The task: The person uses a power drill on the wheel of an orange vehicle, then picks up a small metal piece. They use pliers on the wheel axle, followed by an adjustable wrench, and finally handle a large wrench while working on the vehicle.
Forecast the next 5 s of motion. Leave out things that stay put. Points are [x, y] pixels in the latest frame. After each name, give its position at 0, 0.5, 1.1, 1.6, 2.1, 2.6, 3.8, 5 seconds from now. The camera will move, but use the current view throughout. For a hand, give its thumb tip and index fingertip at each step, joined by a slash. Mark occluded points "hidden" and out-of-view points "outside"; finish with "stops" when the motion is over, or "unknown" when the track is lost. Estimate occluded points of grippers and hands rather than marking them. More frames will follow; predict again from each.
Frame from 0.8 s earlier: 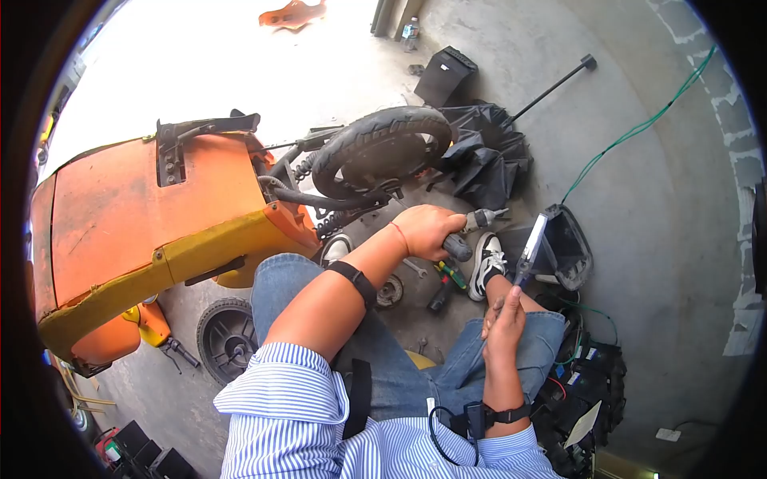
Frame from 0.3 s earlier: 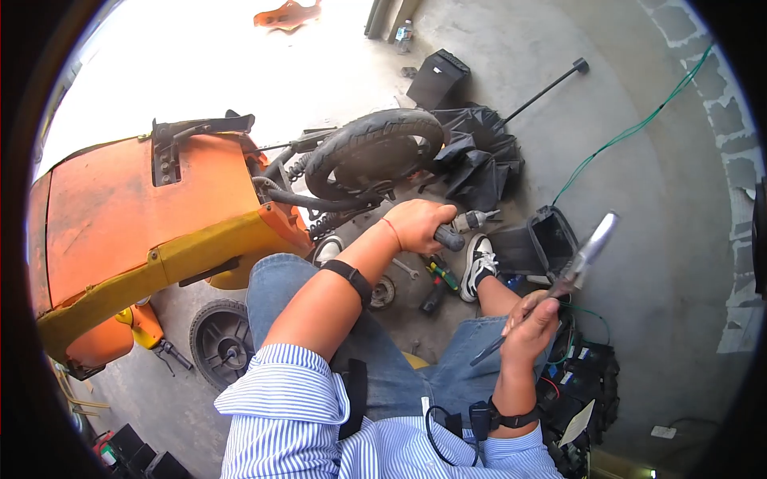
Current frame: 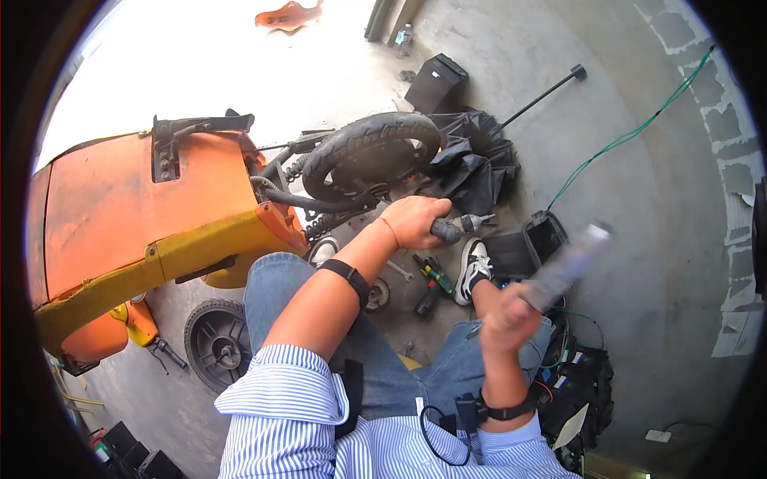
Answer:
large silver adjustable wrench: [542, 291] [530, 270] [487, 283] [496, 274] [481, 255] [468, 249] [480, 249] [523, 269]
screwdriver with dark gray handle: [440, 228] [437, 246] [420, 262] [452, 281] [433, 263] [425, 256] hidden [392, 293]
left hand: [442, 237]/[439, 220] [439, 253]/[439, 239] [420, 272]/[416, 263] [444, 276]/[445, 271] [426, 259]/[426, 258] [421, 255]/[419, 254] [424, 276]/[428, 273] [403, 287]/[398, 288]
right hand: [521, 306]/[509, 293] [542, 258]/[520, 280] [481, 258]/[487, 264] [488, 255]/[482, 259] [474, 243]/[464, 250] [458, 236]/[450, 244] [470, 235]/[473, 244] [529, 249]/[527, 251]

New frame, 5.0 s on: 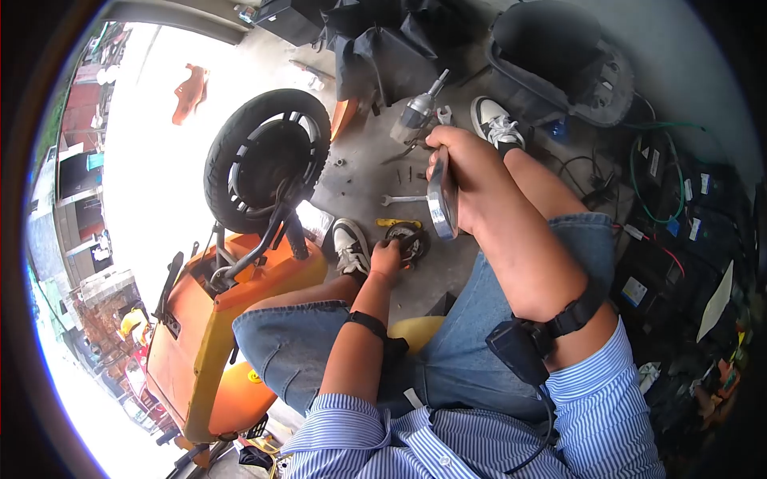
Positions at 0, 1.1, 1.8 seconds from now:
large silver adjustable wrench: [442, 177] [433, 184] [425, 187]
screwdriver with dark gray handle: [393, 249] [410, 244] [407, 245]
left hand: [398, 238]/[401, 237] [406, 251]/[391, 249] [404, 249]/[387, 246]
right hand: [427, 137]/[432, 139] [416, 143]/[425, 149] [412, 144]/[419, 151]

